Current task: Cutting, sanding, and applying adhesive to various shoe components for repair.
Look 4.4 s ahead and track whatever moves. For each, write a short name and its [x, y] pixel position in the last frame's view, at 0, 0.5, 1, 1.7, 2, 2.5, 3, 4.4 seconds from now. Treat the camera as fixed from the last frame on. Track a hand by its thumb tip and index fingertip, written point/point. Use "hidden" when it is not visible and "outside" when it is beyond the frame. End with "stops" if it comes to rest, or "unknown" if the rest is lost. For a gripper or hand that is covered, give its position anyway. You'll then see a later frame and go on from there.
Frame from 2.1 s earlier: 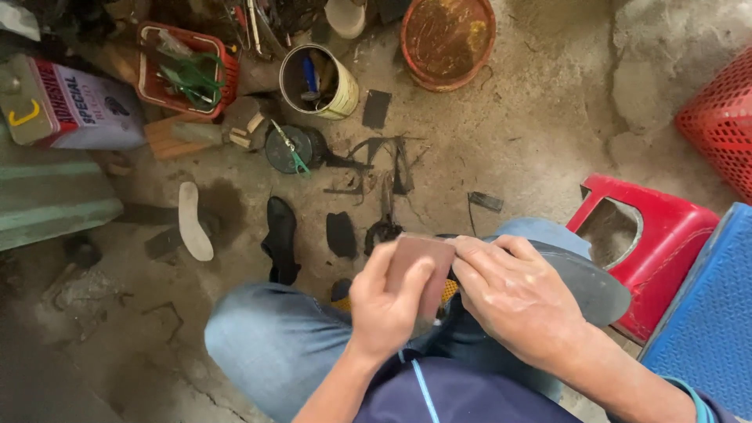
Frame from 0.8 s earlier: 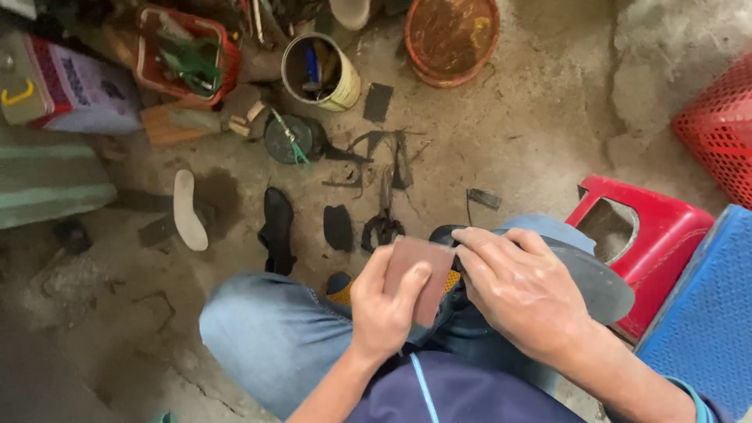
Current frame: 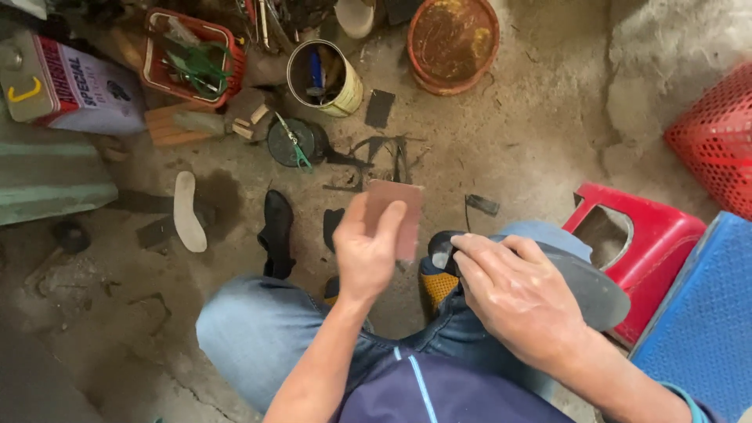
black heeled ankle boot: [543, 276] [541, 271] [486, 274] [450, 224] [455, 215] [445, 274] [472, 295] [480, 298]
small grey rubber heel tip: hidden hidden [451, 289] [472, 209] [480, 208] [423, 254] [450, 289] [457, 299]
small white glue bottle: hidden hidden hidden hidden hidden outside [325, 300] [325, 326]
left hand: [396, 206]/[398, 196] [396, 212]/[389, 236] [389, 220]/[375, 214] outside outside outside [354, 312]/[332, 277] [335, 329]/[314, 299]
right hand: [471, 272]/[461, 259] [467, 268]/[463, 256] [450, 300]/[448, 280] [463, 223]/[464, 196] [463, 228]/[465, 202] [415, 272]/[416, 238] [446, 306]/[443, 268] [460, 310]/[465, 281]

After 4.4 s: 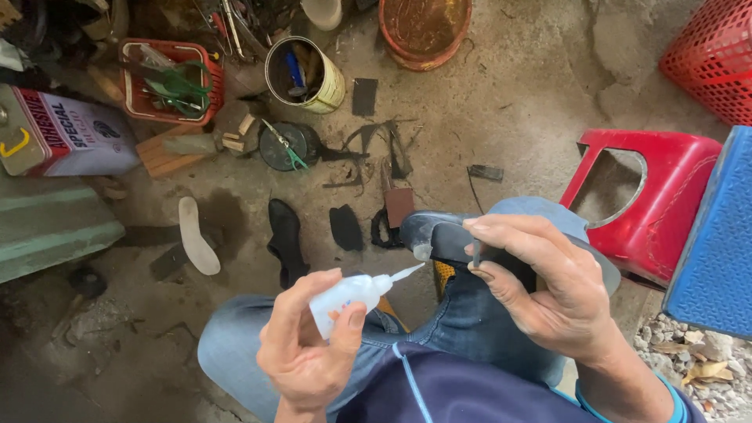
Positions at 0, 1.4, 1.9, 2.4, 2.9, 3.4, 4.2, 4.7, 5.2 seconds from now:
black heeled ankle boot: [499, 247] [501, 250] [496, 250] [494, 251] [495, 248] [491, 243] [471, 238] [457, 203] [495, 215]
small grey rubber heel tip: [476, 253] [476, 261] [476, 261] [475, 262] [475, 260] [474, 255] [478, 231] [497, 215] [517, 198]
small white glue bottle: [349, 300] [345, 290] [345, 287] [351, 287] [355, 284] [343, 288] outside hidden hidden
left hand: [360, 307]/[334, 281] [352, 293]/[333, 271] [352, 289]/[335, 271] [359, 290]/[342, 270] [362, 288]/[348, 267] [353, 291]/[337, 272] [63, 209]/[79, 163] outside [400, 232]/[393, 182]
right hand: [481, 264]/[481, 232] [481, 271]/[481, 239] [478, 272]/[482, 239] [479, 274]/[481, 240] [479, 272]/[481, 240] [476, 267]/[481, 235] [475, 237]/[476, 211] [479, 211]/[473, 188] [517, 216]/[514, 180]

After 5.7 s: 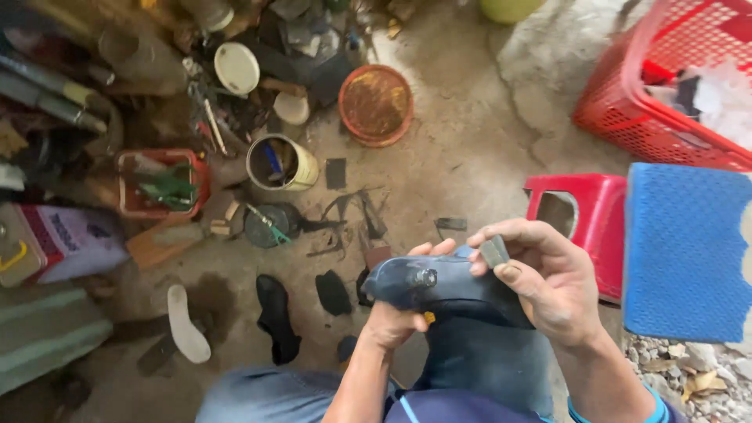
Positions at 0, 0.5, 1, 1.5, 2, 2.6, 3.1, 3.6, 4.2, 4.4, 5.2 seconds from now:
black heeled ankle boot: [447, 289] [286, 374] [271, 401] [278, 382] [280, 379] [308, 357] [318, 350] [332, 345] [407, 310] [404, 310] [385, 305]
small grey rubber heel tip: [495, 251] [410, 299] [374, 303] [369, 293] [367, 293] [364, 274] [371, 274] [384, 271] [409, 235] [409, 231] [416, 234]
left hand: [422, 325]/[430, 246] outside/[289, 339] outside/[254, 341] [367, 398]/[274, 315] [365, 397]/[276, 313] [361, 359]/[306, 304] [358, 349]/[325, 310] [378, 360]/[309, 304] [413, 313]/[397, 278] [408, 306]/[398, 269] [381, 317]/[324, 286]
right hand: [502, 271]/[490, 236] [429, 308]/[399, 290] [394, 308]/[383, 299] [385, 299]/[375, 293] [385, 301]/[376, 296] [382, 282]/[380, 284] [384, 276]/[380, 282] [399, 278]/[389, 273] [422, 247]/[407, 232] [423, 242]/[408, 227] [418, 260]/[416, 236]

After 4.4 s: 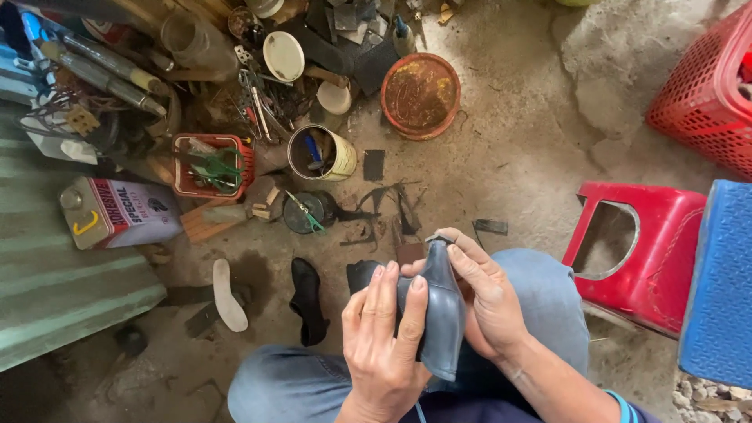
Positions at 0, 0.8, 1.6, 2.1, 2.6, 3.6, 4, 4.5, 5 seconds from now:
black heeled ankle boot: [430, 311] [411, 304] [320, 300] [323, 300] [280, 195] [512, 164] [512, 164] [536, 147] [572, 133]
small grey rubber heel tip: [438, 239] [444, 245] [411, 267] [410, 258] [420, 217] hidden hidden hidden hidden
left hand: [427, 321]/[420, 283] [402, 323]/[347, 284] [413, 351]/[302, 322] [423, 343]/[315, 337] [405, 287]/[268, 269] [363, 309]/[335, 280] unknown
right hand: [451, 252]/[437, 234] [443, 272]/[443, 247] [421, 299]/[412, 266] [418, 298]/[411, 256] [438, 296]/[456, 213] [572, 186]/[558, 182] [477, 218]/[492, 176] [523, 190]/[533, 177] [551, 176]/[571, 167]

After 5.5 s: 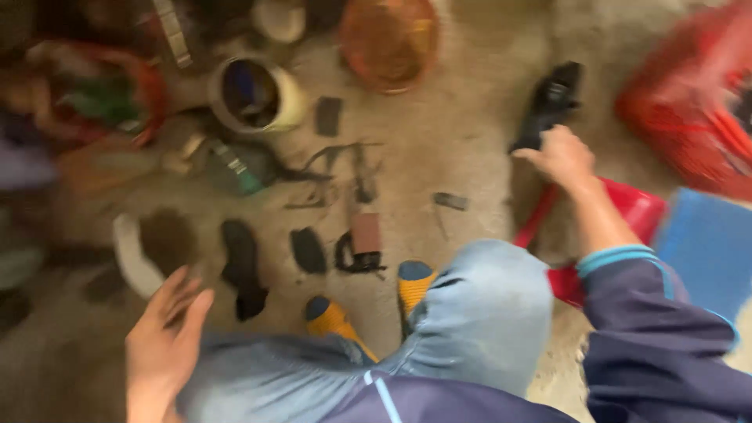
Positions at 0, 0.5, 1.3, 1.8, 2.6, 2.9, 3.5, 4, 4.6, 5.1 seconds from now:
dark rubber strip: [450, 201] [450, 201] [452, 197] [501, 86] [523, 34] [484, 60] [383, 96] [423, 61] [446, 175] [443, 208]
large black-handled scissors: [358, 244] [358, 244] [358, 244] [358, 244] [358, 244] [358, 244] [361, 236] [369, 264] [359, 284] [400, 264]
left hand: [204, 294]/[186, 270] [147, 341]/[137, 319] [166, 336]/[154, 309] [454, 410]/[459, 391] outside [459, 309]/[464, 308] [367, 257]/[348, 245] [374, 280]/[359, 271] [375, 300]/[364, 275] [407, 299]/[389, 260]
right hand: [516, 153]/[546, 147] [542, 142]/[551, 132] [455, 204]/[457, 193] [495, 100]/[514, 75] [527, 34]/[534, 24] [486, 64]/[489, 38] [387, 86]/[387, 78] [427, 49]/[423, 50] [453, 175]/[455, 171] [449, 213]/[450, 207]

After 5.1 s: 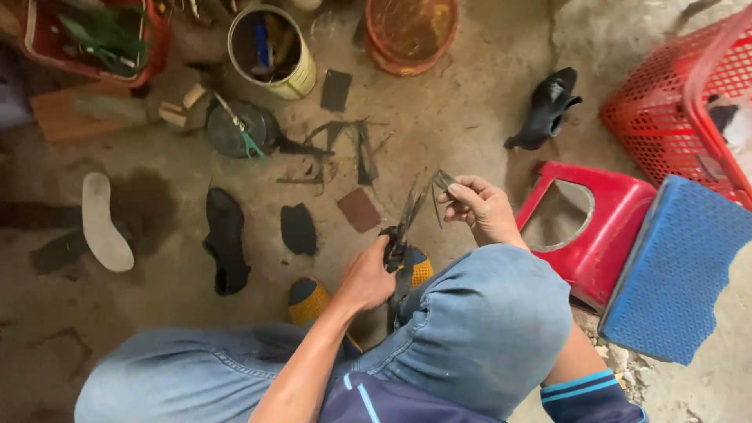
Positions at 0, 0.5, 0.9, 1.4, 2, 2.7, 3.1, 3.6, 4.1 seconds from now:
dark rubber strip: [445, 182] [428, 200] [428, 205] [421, 215] [415, 221] [410, 225] [422, 220] [427, 103] outside
large black-handled scissors: [402, 233] [414, 228] [415, 232] [407, 242] [401, 252] [400, 254] [399, 255] [365, 225] [335, 245]
left hand: [406, 270]/[387, 234] [420, 262]/[396, 238] [419, 265]/[396, 243] [401, 269]/[395, 252] [397, 275]/[389, 259] [394, 267]/[387, 267] [389, 280]/[386, 266] [366, 250]/[351, 239] [341, 269]/[334, 262]
right hand: [451, 189]/[450, 185] [435, 202]/[435, 200] [433, 208]/[433, 205] [426, 217]/[427, 214] [417, 221]/[416, 219] [411, 227]/[409, 229] [416, 226]/[415, 222] [427, 104]/[430, 102] outside

